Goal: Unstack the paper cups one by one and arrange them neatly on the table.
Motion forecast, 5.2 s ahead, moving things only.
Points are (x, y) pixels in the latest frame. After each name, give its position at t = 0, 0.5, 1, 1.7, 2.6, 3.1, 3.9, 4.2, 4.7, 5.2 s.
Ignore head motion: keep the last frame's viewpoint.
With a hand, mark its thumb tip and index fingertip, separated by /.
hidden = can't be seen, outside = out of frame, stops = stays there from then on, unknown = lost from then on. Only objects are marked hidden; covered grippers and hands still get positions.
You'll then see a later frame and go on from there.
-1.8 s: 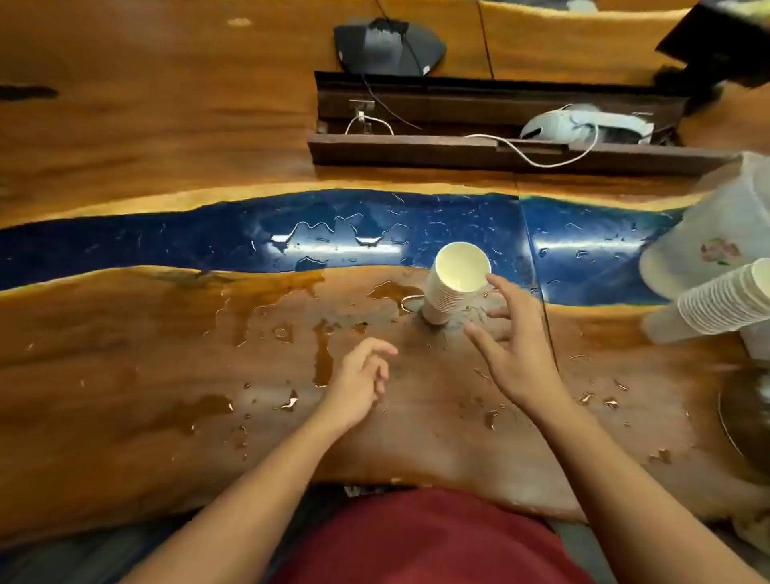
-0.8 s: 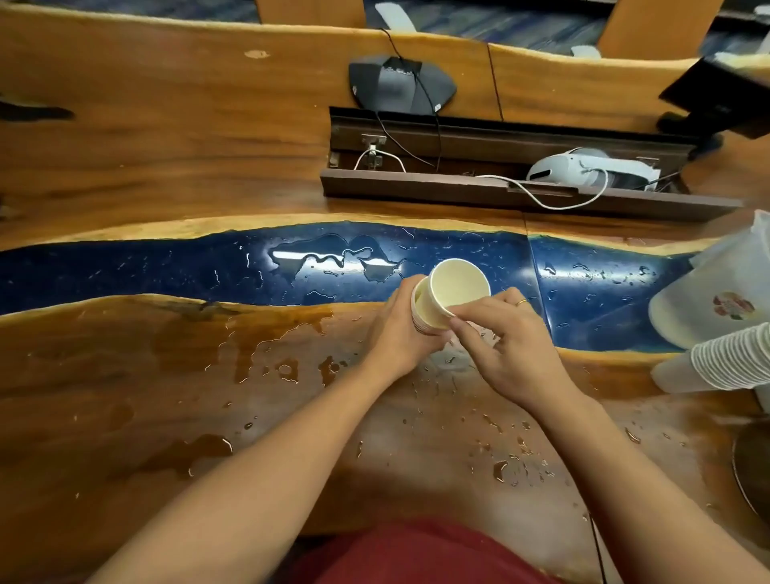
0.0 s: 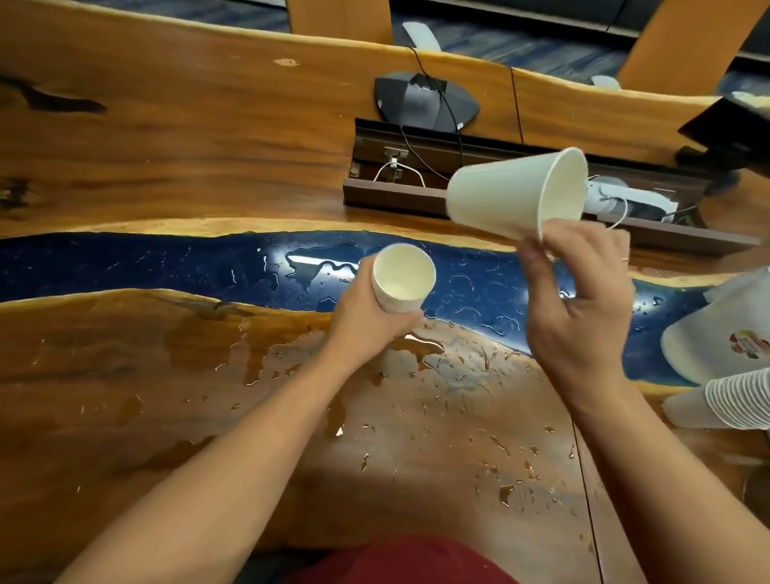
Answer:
stack of white paper cups: (402, 279) (362, 288) (361, 287) (368, 288) (399, 336) (395, 297) (396, 295) (395, 295) (402, 312) (407, 329)
white paper cup: (520, 195) (420, 280) (399, 240) (394, 233) stops
white paper cup: hidden hidden hidden hidden (418, 294) (445, 277) (431, 238) stops
white paper cup: hidden hidden hidden hidden hidden hidden hidden hidden (408, 301) (414, 323)
left hand: (424, 313)/(389, 258) (386, 315)/(347, 267) (383, 314)/(344, 270) (391, 316)/(355, 271) (423, 360)/(395, 313) (415, 323)/(380, 277) (416, 322)/(379, 275) (415, 322)/(378, 274) (421, 341)/(392, 294) (428, 361)/(402, 308)
right hand: (529, 248)/(526, 237) (426, 295)/(417, 288) (405, 252)/(397, 245) (397, 247)/(389, 232) (425, 316)/(420, 307) (448, 292)/(441, 283) (434, 248)/(430, 242) (428, 252)/(434, 219) (413, 333)/(397, 324) (412, 350)/(405, 337)

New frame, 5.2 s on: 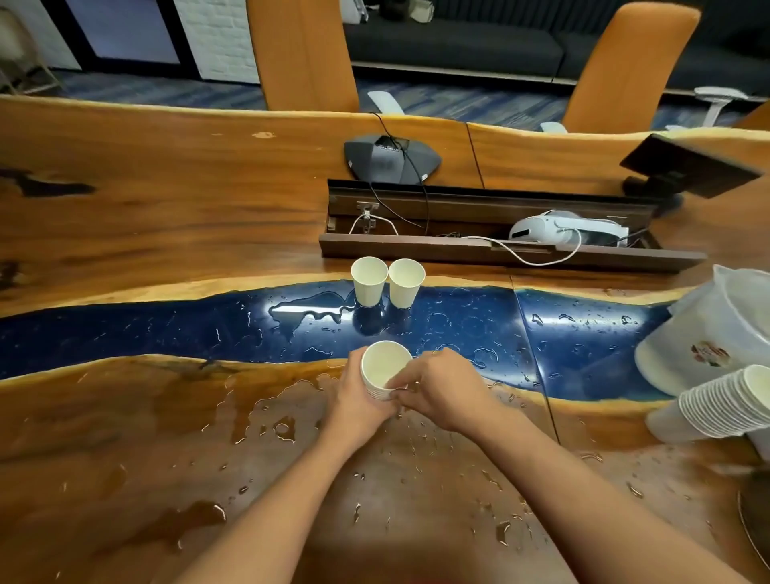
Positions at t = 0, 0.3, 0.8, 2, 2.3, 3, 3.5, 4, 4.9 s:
stack of white paper cups: (384, 371) (382, 374) (384, 375) (387, 372) (402, 359) (405, 358) (401, 356) (395, 386) (401, 367)
white paper cup: (386, 365) (387, 364) (387, 363) (446, 341) (446, 311) (443, 280) stops
white paper cup: hidden hidden hidden hidden hidden hidden (403, 347) (399, 360) (474, 331)
left hand: (408, 400)/(378, 351) (412, 401)/(377, 350) (408, 398)/(378, 355) (411, 401)/(374, 351) (424, 386)/(387, 337) (425, 386)/(391, 336) (430, 385)/(397, 335) (428, 402)/(391, 352) (426, 397)/(393, 344)
right hand: (390, 391)/(382, 379) (387, 384)/(382, 376) (401, 391)/(397, 394) (445, 355)/(440, 351) (443, 321)/(444, 314) (440, 291)/(440, 281) (412, 350)/(409, 356) (412, 378)/(400, 373) (482, 345)/(479, 333)

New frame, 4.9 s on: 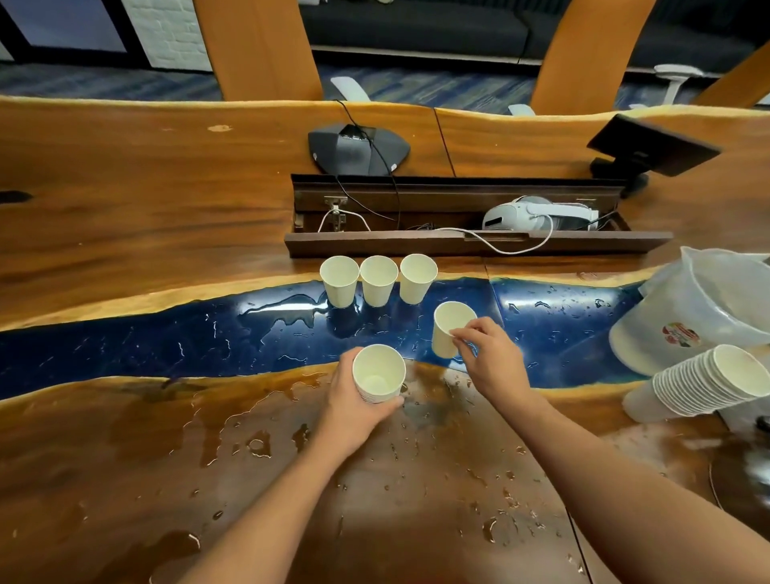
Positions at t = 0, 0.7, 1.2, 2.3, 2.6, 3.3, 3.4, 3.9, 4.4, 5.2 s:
stack of white paper cups: (378, 373) (383, 368) (383, 368) (386, 370) (387, 372) (371, 403) (369, 407) (357, 426) (334, 400) (335, 401)
white paper cup: (451, 329) (457, 287) (454, 276) stops
white paper cup: hidden hidden hidden hidden hidden (374, 397) (371, 401) (364, 390) (369, 345) (346, 310)
left hand: (405, 402)/(367, 350) (407, 396)/(372, 343) (408, 396)/(372, 344) (399, 404)/(378, 347) (400, 404)/(374, 349) (398, 439)/(367, 384) (395, 443)/(364, 387) (387, 449)/(350, 392) (361, 431)/(324, 388) (360, 425)/(319, 380)
right hand: (459, 343)/(456, 330) (464, 296)/(460, 292) (459, 286)/(454, 282) (453, 284)/(451, 278) (440, 277)/(451, 243) (384, 432)/(372, 421) (386, 434)/(366, 423) (374, 423)/(367, 412) (374, 363)/(365, 355) (349, 324)/(345, 317)

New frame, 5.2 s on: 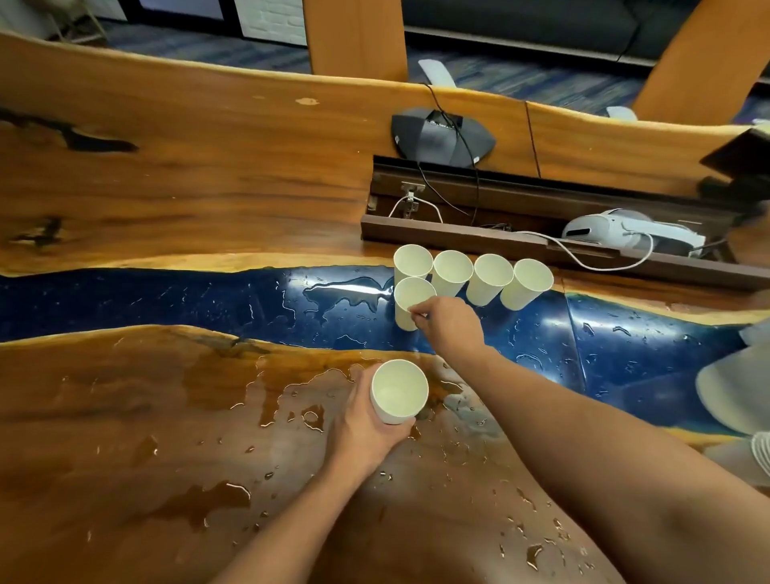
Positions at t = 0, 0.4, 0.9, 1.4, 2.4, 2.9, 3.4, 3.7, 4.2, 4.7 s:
stack of white paper cups: (398, 391) (400, 390) (408, 381) (412, 396) (407, 369) (408, 369) (408, 369) (417, 385) (428, 412) (432, 411)
white paper cup: hidden hidden (411, 376) (417, 389) (457, 327) (452, 308) stops
white paper cup: hidden hidden hidden hidden hidden hidden hidden (423, 384) (433, 409) (493, 321)
left hand: (419, 420)/(385, 367) (418, 420)/(387, 367) (437, 420)/(405, 358) (437, 427)/(410, 370) (429, 396)/(394, 342) (427, 397)/(393, 343) (429, 398)/(398, 344) (443, 419)/(418, 362) (452, 449)/(429, 387) (452, 447)/(427, 387)
right hand: (416, 316)/(412, 308) (409, 318)/(406, 306) (428, 400)/(412, 391) (432, 424)/(423, 413) (460, 344)/(455, 334) (455, 324)/(452, 316) (448, 347)/(438, 333) (441, 403)/(430, 391) (447, 441)/(430, 429) (503, 341)/(501, 338)

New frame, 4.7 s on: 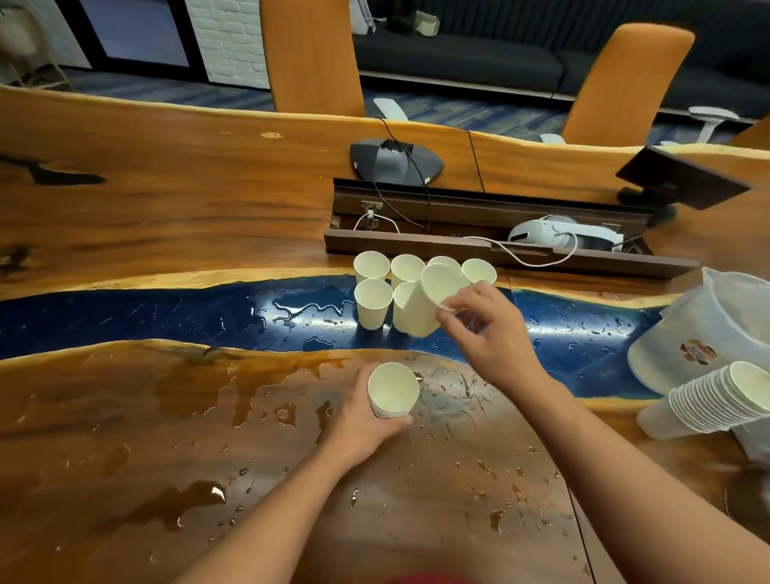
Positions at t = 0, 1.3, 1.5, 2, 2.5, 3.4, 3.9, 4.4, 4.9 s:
stack of white paper cups: (392, 390) (402, 366) (403, 366) (402, 373) (404, 387) (412, 384) (412, 384) (418, 376) (418, 375)
white paper cup: (432, 297) (446, 307) stops
white paper cup: hidden hidden hidden (404, 367) (407, 381) (474, 329) (487, 337) (487, 314) (485, 307)
left hand: (412, 420)/(386, 369) (422, 393)/(396, 342) (423, 394)/(396, 343) (423, 400)/(402, 353) (430, 417)/(405, 361) (431, 412)/(405, 358) (431, 411)/(406, 357) (438, 403)/(413, 350) (438, 402)/(413, 350)
right hand: (441, 313)/(440, 311) (452, 318)/(450, 312) (450, 319)/(451, 301) (428, 389)/(411, 383) (421, 412)/(411, 407) (480, 344)/(480, 334) (490, 347)/(483, 347) (484, 320)/(481, 319) (482, 319)/(484, 306)

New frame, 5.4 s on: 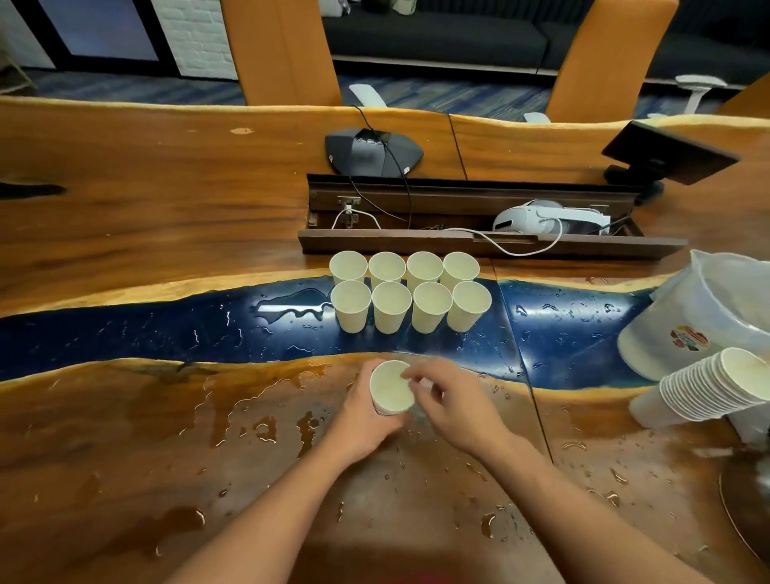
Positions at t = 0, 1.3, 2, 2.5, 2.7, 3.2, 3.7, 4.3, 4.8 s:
stack of white paper cups: (391, 388) (335, 422) (334, 422) (336, 421) (344, 418) (373, 414) (370, 424) (375, 416) (373, 422)
white paper cup: (393, 384) (360, 346) (350, 345) stops
white paper cup: hidden hidden hidden hidden (343, 414) (375, 410) (376, 406) (413, 363) (398, 350)
left hand: (414, 417)/(394, 364) (363, 448)/(327, 398) (361, 447)/(325, 396) (363, 448)/(327, 395) (375, 445)/(346, 389) (401, 444)/(371, 384) (397, 445)/(370, 387) (398, 444)/(367, 389) (398, 449)/(365, 393)
right hand: (413, 388)/(401, 380) (367, 368)/(356, 356) (354, 356)/(346, 347) (352, 362)/(345, 345) (359, 417)/(354, 420) (385, 442)/(374, 432) (383, 439)/(379, 428) (419, 379)/(411, 371) (399, 362)/(394, 355)

